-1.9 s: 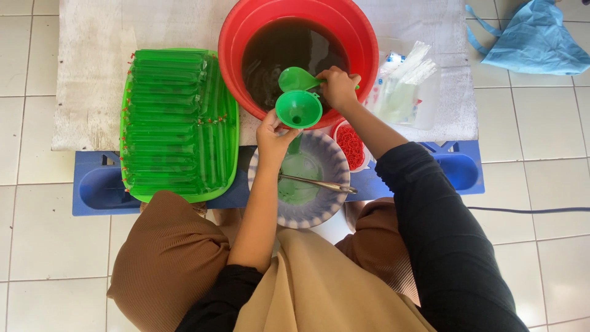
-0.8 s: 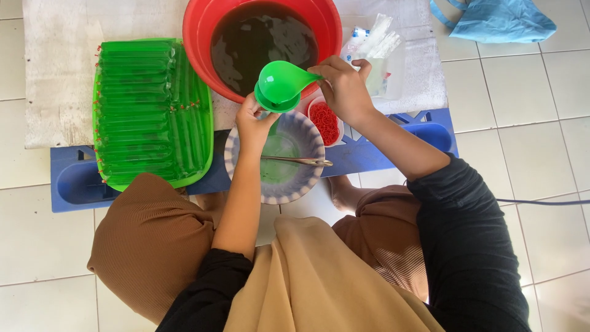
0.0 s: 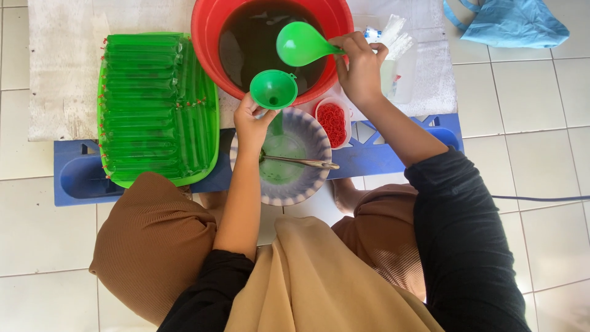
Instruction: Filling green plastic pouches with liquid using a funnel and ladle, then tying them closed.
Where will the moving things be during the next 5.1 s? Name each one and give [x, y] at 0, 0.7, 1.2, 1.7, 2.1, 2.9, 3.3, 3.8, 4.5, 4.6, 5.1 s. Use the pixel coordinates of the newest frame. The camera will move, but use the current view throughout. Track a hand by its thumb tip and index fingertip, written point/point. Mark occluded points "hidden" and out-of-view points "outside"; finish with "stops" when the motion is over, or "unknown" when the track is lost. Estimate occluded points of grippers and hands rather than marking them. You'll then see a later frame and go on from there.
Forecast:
green plastic ladle: [304, 45] [295, 75] [287, 57] [282, 55] [303, 58] [271, 152] stops
green funnel: [274, 89] [251, 77] [251, 76] [264, 88] [271, 97] [261, 95] [257, 92] [270, 92] [272, 152] [270, 150] [267, 151]
plastic pouch of green liquid: [276, 124] [270, 120] [270, 120] [271, 124] [274, 128] [269, 127] [268, 127] [270, 128] [266, 118] stops
left hand: [281, 108]/[267, 90] [268, 102]/[253, 85] [269, 101]/[253, 84] [276, 106]/[262, 87] [280, 112]/[267, 96] [275, 110]/[261, 97] [274, 108]/[260, 96] [277, 110]/[262, 89] [268, 104]/[259, 84] [268, 104]/[258, 83] [267, 101]/[255, 79]
right hand: [344, 57]/[329, 43] [321, 68]/[313, 66] [314, 59]/[307, 53] [323, 57]/[311, 48] [343, 64]/[334, 55] [301, 155]/[293, 157] [290, 154]/[278, 140] [291, 110]/[288, 100] [288, 158]/[281, 149] [285, 158]/[277, 148] [281, 151]/[272, 135]

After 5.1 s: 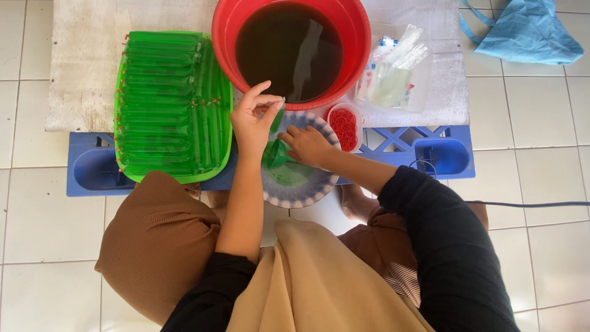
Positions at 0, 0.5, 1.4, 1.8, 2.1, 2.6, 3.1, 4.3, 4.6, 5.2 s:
plastic pouch of green liquid: [277, 118] [303, 123] [329, 123] [328, 126] [322, 124] [321, 126] [336, 95] [308, 85] [297, 87] [295, 95]
red rubber band: hidden hidden hidden hidden [347, 115] [357, 99] hidden hidden hidden hidden
left hand: [281, 103]/[271, 81] [309, 108]/[301, 87] [334, 110]/[329, 92] [331, 113]/[327, 94] [328, 111]/[322, 92] [325, 111]/[320, 94] [349, 64]/[352, 34] [301, 73]/[303, 64] [305, 73]/[304, 64] [303, 73]/[305, 72]
right hand: [289, 154]/[282, 137] [352, 127]/[348, 124] [353, 124]/[348, 122] [350, 128]/[345, 130] [351, 116]/[347, 113] [357, 93]/[358, 91] [351, 85]/[348, 73] [311, 60]/[312, 60] [309, 63]/[310, 64] [305, 77]/[304, 70]

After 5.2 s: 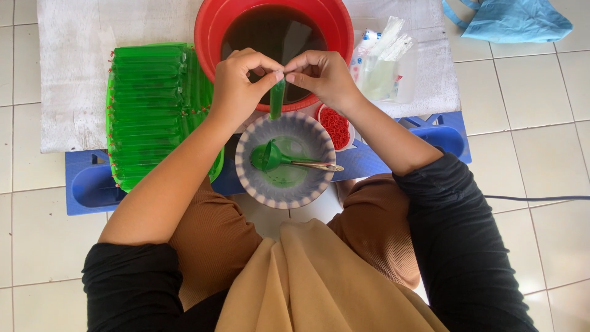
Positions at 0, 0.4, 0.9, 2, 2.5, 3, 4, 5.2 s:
plastic pouch of green liquid: [277, 96] [280, 97] [278, 102] [275, 96] [273, 81] [267, 74] hidden [327, 116]
red rubber band: hidden hidden hidden [286, 65] [300, 41] [291, 30] [321, 43] [297, 54]
left hand: [282, 73]/[284, 73] [282, 79]/[282, 63] [286, 81]/[285, 79] [277, 69]/[273, 69] [274, 42]/[269, 44] [270, 40]/[264, 41] [309, 29]/[302, 31] [302, 35]/[298, 38]
right hand: [285, 77]/[284, 70] [283, 77]/[282, 73] [280, 82]/[283, 80] [298, 56]/[294, 51] [337, 12]/[330, 22] [300, 66]/[308, 47] [344, 61]/[339, 70] [303, 65]/[300, 82]

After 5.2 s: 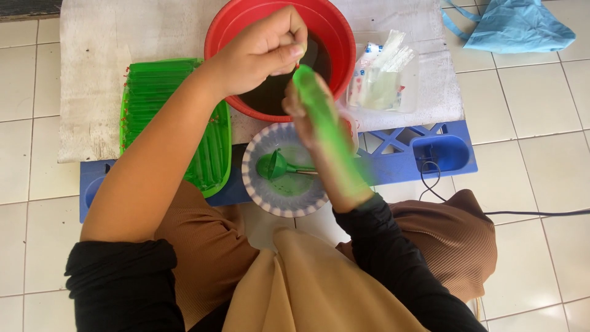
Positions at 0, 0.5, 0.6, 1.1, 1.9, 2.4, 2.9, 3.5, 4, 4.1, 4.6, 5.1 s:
plastic pouch of green liquid: [327, 124] [313, 134] [263, 124] [301, 85] [283, 108] [253, 124] [267, 122] [298, 109] [296, 123] [296, 125] [290, 120] [293, 113]
red rubber band: [298, 66] [290, 78] [298, 88] [309, 72] [287, 86] [280, 93] [273, 100] [288, 92] [289, 104] [289, 106] hidden hidden
left hand: [302, 49]/[298, 52] [291, 64]/[289, 65] [287, 74]/[285, 78] [292, 85]/[292, 92] [285, 85]/[279, 92] [279, 83]/[277, 89] [276, 82]/[274, 85] [278, 76]/[292, 85] [286, 92]/[284, 99] [283, 96]/[280, 104] [279, 91]/[283, 97] [273, 83]/[270, 91]
right hand: [304, 77]/[302, 93] [309, 96]/[308, 98] [326, 85]/[329, 89] [321, 62]/[324, 39] [288, 77]/[306, 34] [265, 99]/[277, 54] [269, 96]/[282, 67] [280, 93]/[286, 66] [282, 107]/[292, 87] [281, 110]/[289, 93] [284, 99]/[282, 95] [282, 92]/[279, 93]

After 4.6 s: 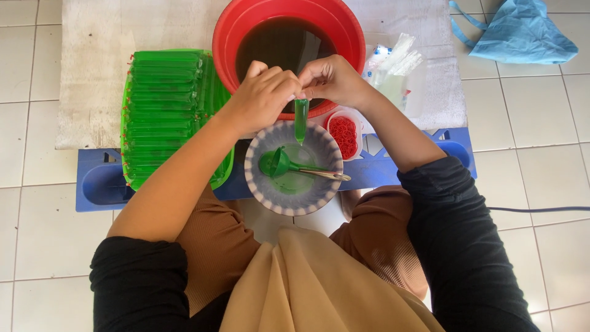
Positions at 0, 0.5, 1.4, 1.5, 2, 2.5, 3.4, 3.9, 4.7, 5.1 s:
plastic pouch of green liquid: [301, 119] [304, 112] [290, 109] [288, 112] [290, 99] [292, 108] [286, 115] [284, 124] [290, 101] [294, 105]
red rubber band: hidden hidden [288, 92] [287, 91] [284, 85] [285, 86] [284, 90] [286, 94] [291, 79] [291, 87]
left hand: [291, 89]/[295, 95] [286, 80]/[282, 87] [287, 76]/[287, 80] [280, 68]/[282, 71] [281, 69]/[280, 80] [271, 76]/[269, 85] [284, 79]/[292, 70] [288, 83]/[295, 77] [290, 72]/[296, 71] [292, 87]/[296, 80]
right hand: [296, 97]/[294, 92] [294, 90]/[291, 90] [289, 91]/[285, 86] [281, 94]/[277, 93] [288, 82]/[284, 78] [289, 83]/[285, 79] [289, 88]/[288, 90] [287, 95]/[279, 91] [293, 79]/[298, 72] [295, 82]/[301, 86]

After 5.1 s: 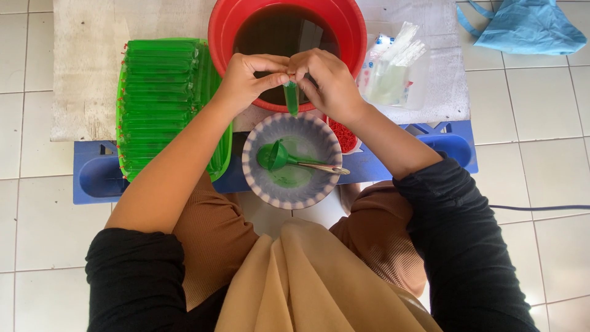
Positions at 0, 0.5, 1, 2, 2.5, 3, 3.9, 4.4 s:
plastic pouch of green liquid: [291, 98] [285, 117] [282, 113] [278, 103] [290, 97] [297, 96] [295, 92] [295, 90]
left hand: [289, 78]/[293, 71] [289, 94]/[290, 92] [287, 89]/[290, 85] [283, 67]/[284, 73] [292, 61]/[293, 66] [292, 58]/[295, 63] [285, 62]/[285, 70] [290, 63]/[291, 64]
right hand: [292, 73]/[298, 78] [285, 92]/[295, 87] [286, 83]/[279, 75] [288, 77]/[286, 80] [288, 84]/[307, 84] [300, 66]/[314, 73] [308, 56]/[312, 56] [301, 57]/[314, 22]

